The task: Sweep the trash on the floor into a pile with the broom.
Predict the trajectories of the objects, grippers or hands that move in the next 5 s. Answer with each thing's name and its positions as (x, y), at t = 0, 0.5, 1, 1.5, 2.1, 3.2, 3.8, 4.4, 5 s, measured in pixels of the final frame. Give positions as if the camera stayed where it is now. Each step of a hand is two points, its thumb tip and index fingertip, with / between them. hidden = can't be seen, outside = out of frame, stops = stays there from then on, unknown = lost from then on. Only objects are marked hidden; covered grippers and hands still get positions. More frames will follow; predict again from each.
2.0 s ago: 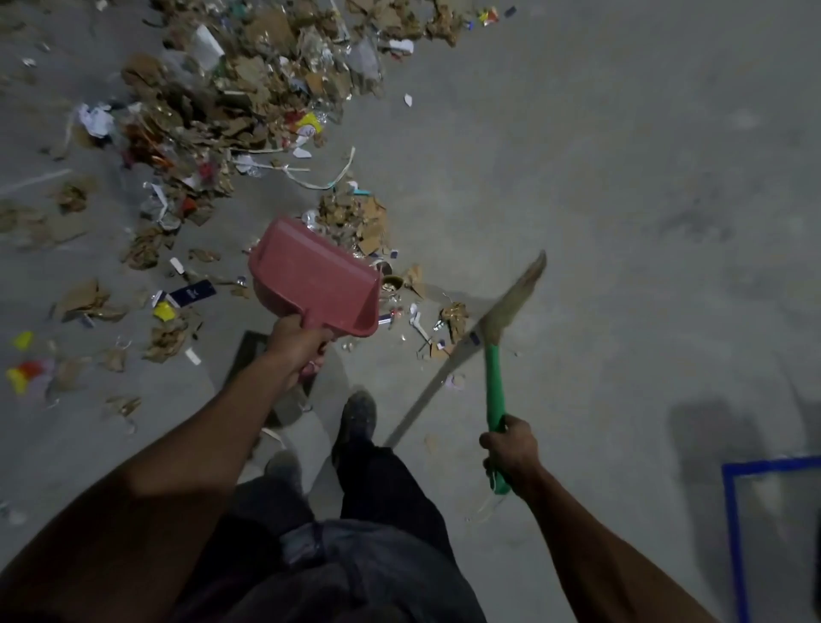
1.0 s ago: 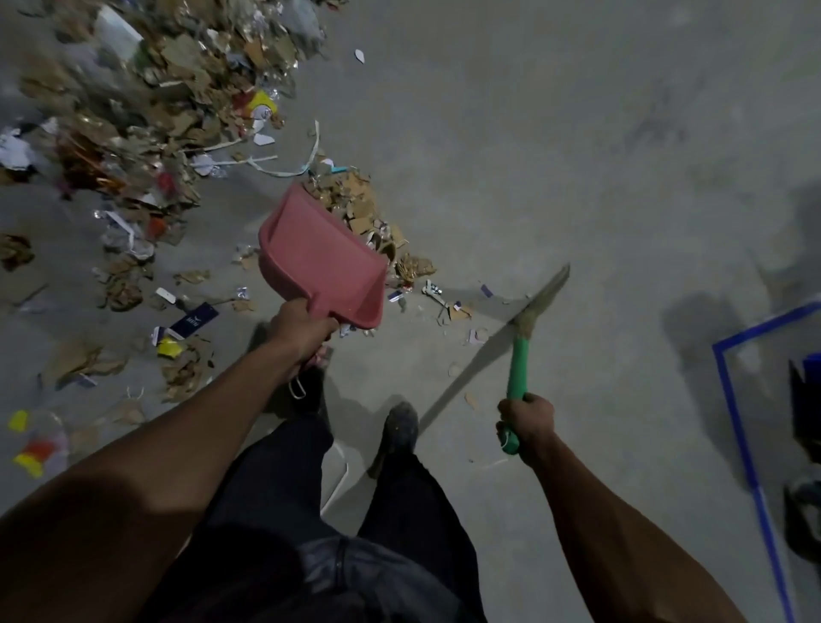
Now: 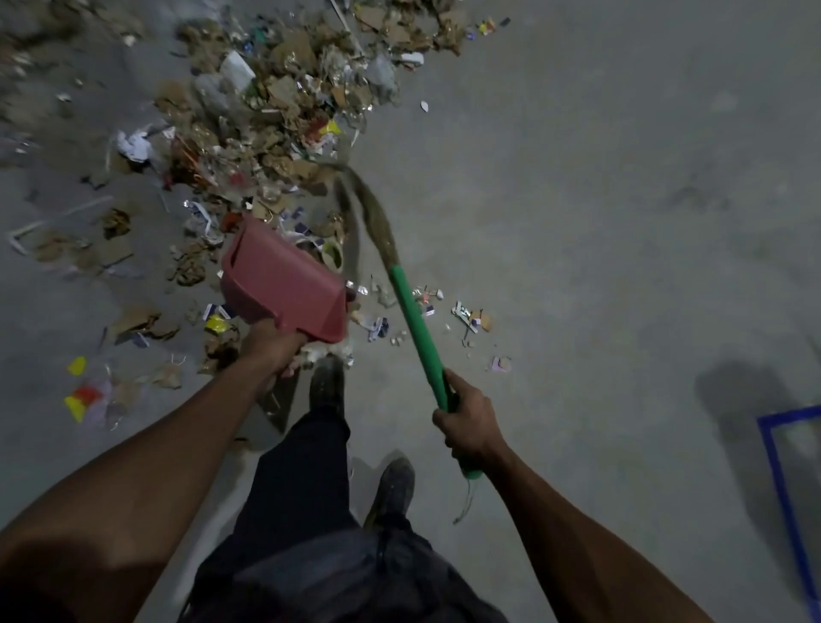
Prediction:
pink plastic dustpan: (283, 281) (361, 328) (335, 320) (388, 378) (332, 422) (197, 459) (159, 462) (114, 439) (210, 327)
green-handled grass broom: (408, 306) (556, 446) (441, 349) (582, 475) (442, 440) (324, 463) (360, 534) (247, 447) (361, 356)
pile of cardboard, paper and plastic scraps: (263, 122) (289, 177) (294, 159) (342, 259) (328, 274) (114, 297) (58, 298) (42, 269) (181, 152)
left hand: (303, 337)/(298, 335) (366, 386)/(367, 389) (339, 380)/(336, 376) (388, 440)/(391, 438) (346, 482)/(344, 485) (194, 526)/(192, 527) (161, 538)/(159, 523) (125, 512)/(126, 500) (221, 393)/(217, 387)
right hand: (441, 415)/(443, 368) (565, 552)/(576, 514) (477, 446)/(479, 402) (569, 559)/(572, 536) (471, 538)/(471, 494) (322, 554)/(333, 526) outside/(370, 600) (252, 545)/(274, 490) (360, 424)/(372, 406)

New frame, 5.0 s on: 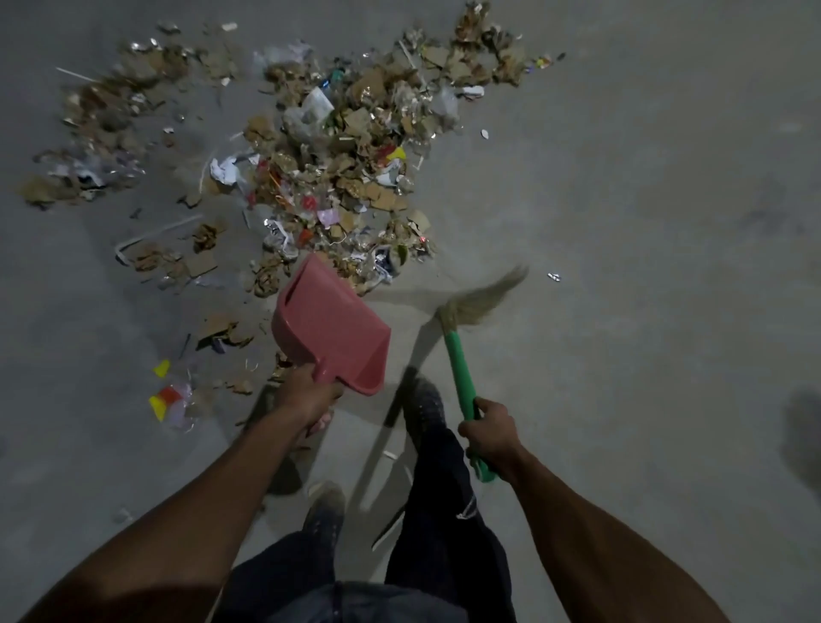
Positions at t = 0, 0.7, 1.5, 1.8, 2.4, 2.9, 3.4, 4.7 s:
pink plastic dustpan: (331, 325) (369, 236) (406, 242) (371, 278) (335, 606) outside outside outside
green-handled grass broom: (459, 362) (491, 242) (505, 254) (469, 228) (514, 441) outside outside (488, 515)
pile of cardboard, paper and plastic scraps: (336, 161) (397, 71) (404, 91) (390, 107) (442, 376) (462, 431) (462, 431) (480, 443)
left hand: (337, 388)/(335, 382) (389, 286)/(384, 285) (426, 293)/(423, 291) (403, 331)/(397, 332) outside outside outside outside
right hand: (461, 429)/(468, 413) (514, 313)/(510, 288) (525, 311)/(520, 299) (497, 300)/(491, 280) (566, 529)/(551, 486) outside outside (571, 517)/(535, 478)

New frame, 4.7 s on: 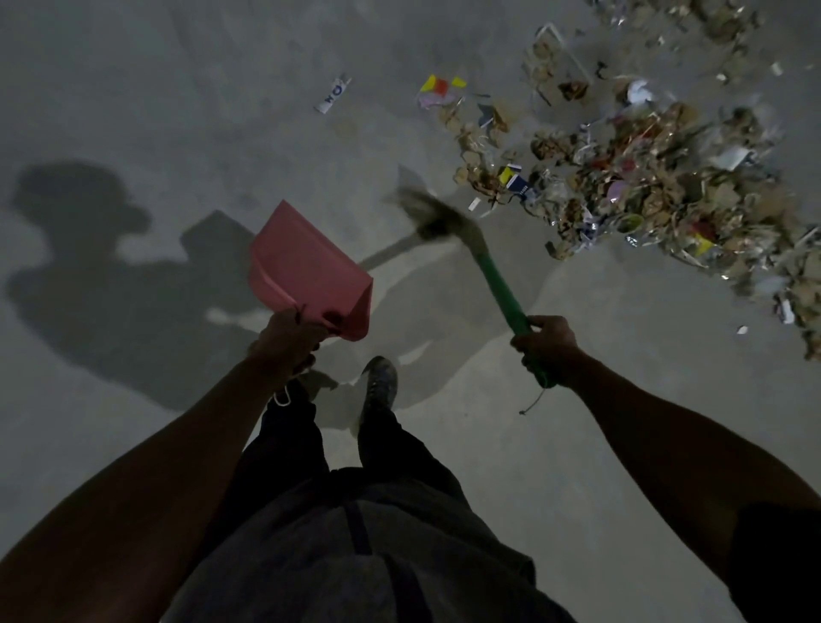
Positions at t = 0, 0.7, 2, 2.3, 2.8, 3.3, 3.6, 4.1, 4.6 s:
pink plastic dustpan: (309, 274) (337, 246) (220, 33) (233, 37) (249, 17) outside outside outside outside
green-handled grass broom: (495, 281) (474, 315) outside outside (403, 39) (435, 66) (549, 74) outside (604, 43)
pile of cardboard, paper and plastic scraps: (661, 173) (701, 164) outside outside outside outside outside outside outside
left hand: (328, 327)/(319, 324) (356, 303)/(347, 299) (236, 86)/(230, 82) (252, 76)/(243, 88) (261, 57)/(255, 66) (357, 35)/(347, 45) (447, 30)/(440, 32) outside outside
right hand: (515, 346)/(526, 324) (506, 378)/(517, 354) (399, 34)/(401, 39) (353, 56)/(360, 59) (406, 98)/(408, 102) (441, 124)/(448, 134) (552, 127)/(554, 129) (650, 32)/(649, 40) (621, 96)/(615, 106)

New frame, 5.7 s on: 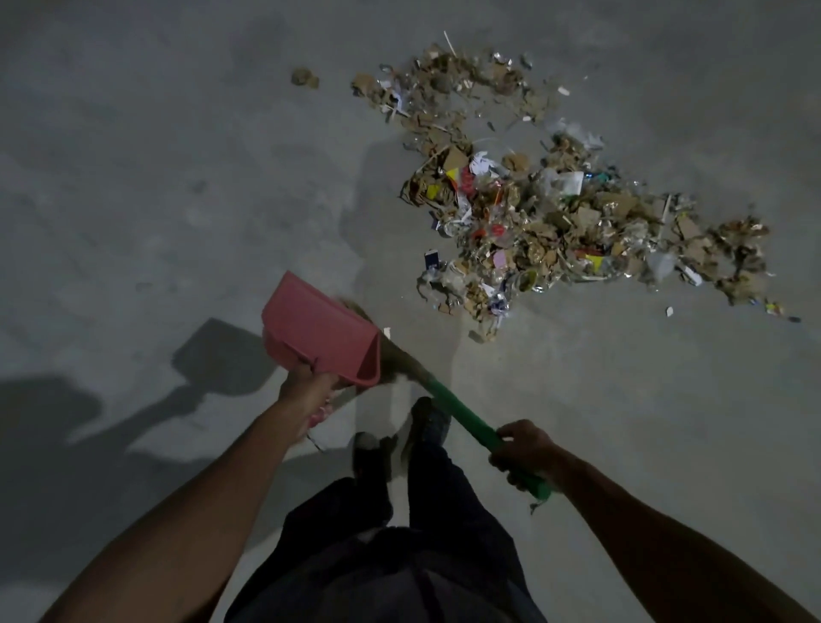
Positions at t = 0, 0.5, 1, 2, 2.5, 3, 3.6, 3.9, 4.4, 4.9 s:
pink plastic dustpan: (322, 331) (351, 338) (424, 277) (503, 174) (507, 180) (500, 122) (525, 78) (523, 106) (487, 138) (452, 107)
green-handled grass broom: (445, 398) (486, 342) (549, 300) (563, 152) (564, 132) (594, 107) (608, 124) (590, 185) (493, 293) (476, 203)
pile of cardboard, paper and plastic scraps: (539, 218) (540, 218) (545, 216) (550, 189) (553, 187) (553, 171) (525, 161) (525, 161) (525, 161) (516, 85)
left hand: (340, 377)/(337, 378) (360, 386)/(360, 388) (431, 321)/(434, 323) (526, 205)/(522, 209) (530, 210)/(526, 212) (513, 160)/(515, 163) (510, 109)/(507, 109) (497, 133)/(494, 134) (452, 164)/(450, 160) (422, 127)/(421, 130)
right hand: (496, 464)/(496, 444) (520, 418)/(518, 389) (583, 355)/(582, 345) (597, 193)/(590, 189) (594, 169)/(588, 165) (603, 163)/(608, 161) (573, 179)/(583, 180) (528, 221)/(543, 225) (427, 297)/(433, 301) (429, 218)/(436, 227)

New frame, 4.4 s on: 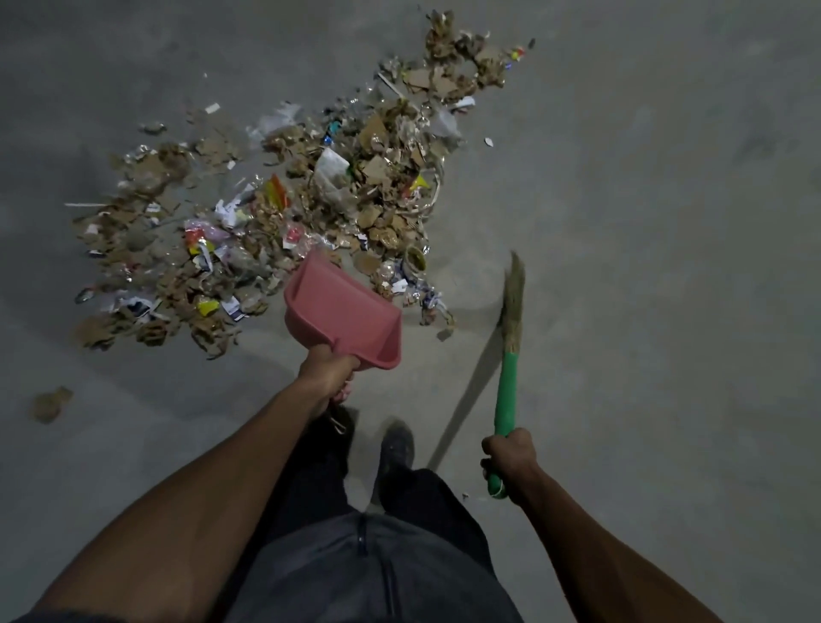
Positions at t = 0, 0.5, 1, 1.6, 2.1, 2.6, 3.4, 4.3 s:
pink plastic dustpan: (343, 312) (260, 313) (149, 318) (177, 326) (196, 351) (185, 308) (332, 119) (280, 142)
green-handled grass broom: (508, 375) (376, 324) (256, 306) (367, 383) (301, 382) (319, 324) (483, 124) (367, 123)
pile of cardboard, paper and plastic scraps: (301, 206) (268, 214) (235, 204) (187, 213) (217, 222) (206, 214) (281, 159) (255, 163)
left hand: (356, 364)/(354, 367) (273, 360)/(273, 361) (167, 361)/(166, 365) (184, 373)/(188, 378) (205, 401)/(207, 402) (195, 360)/(191, 364) (345, 161)/(343, 160) (308, 176)/(309, 175)
right hand: (493, 450)/(498, 444) (376, 387)/(386, 381) (285, 357)/(291, 338) (377, 504)/(384, 479) (322, 460)/(335, 440) (341, 436)/(345, 417) (478, 184)/(484, 184) (394, 153)/(395, 150)

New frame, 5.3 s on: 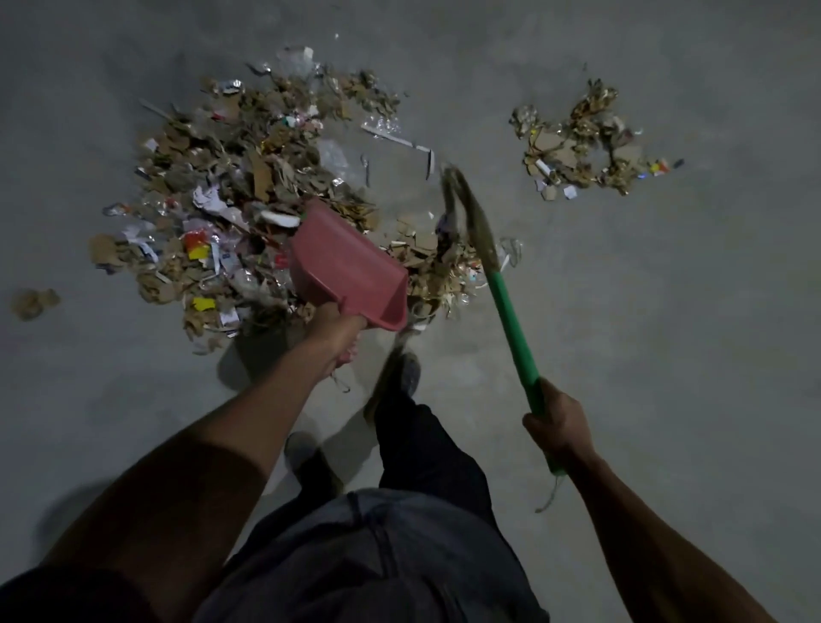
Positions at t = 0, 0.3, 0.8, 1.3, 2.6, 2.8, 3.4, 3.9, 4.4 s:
pink plastic dustpan: (348, 267) (357, 292) (337, 305) (307, 354) (640, 233) (694, 185) (794, 51) outside (755, 66)
green-handled grass broom: (508, 315) (525, 335) (450, 312) (449, 435) (760, 293) outside outside outside (815, 121)
pile of cardboard, paper and plastic scraps: (257, 206) (257, 208) (264, 222) (229, 254) (268, 209) stops
left hand: (364, 319)/(362, 322) (367, 347)/(369, 350) (350, 361)/(350, 361) (324, 412)/(317, 411) (617, 294)/(624, 301) (669, 245)/(677, 249) (777, 101)/(788, 102) (816, 96)/outside (757, 107)/(772, 103)
right hand: (533, 420)/(534, 398) (530, 412)/(538, 402) (486, 402)/(482, 384) (453, 519)/(465, 506) (725, 383)/(728, 394) (796, 331)/(796, 341) outside outside outside

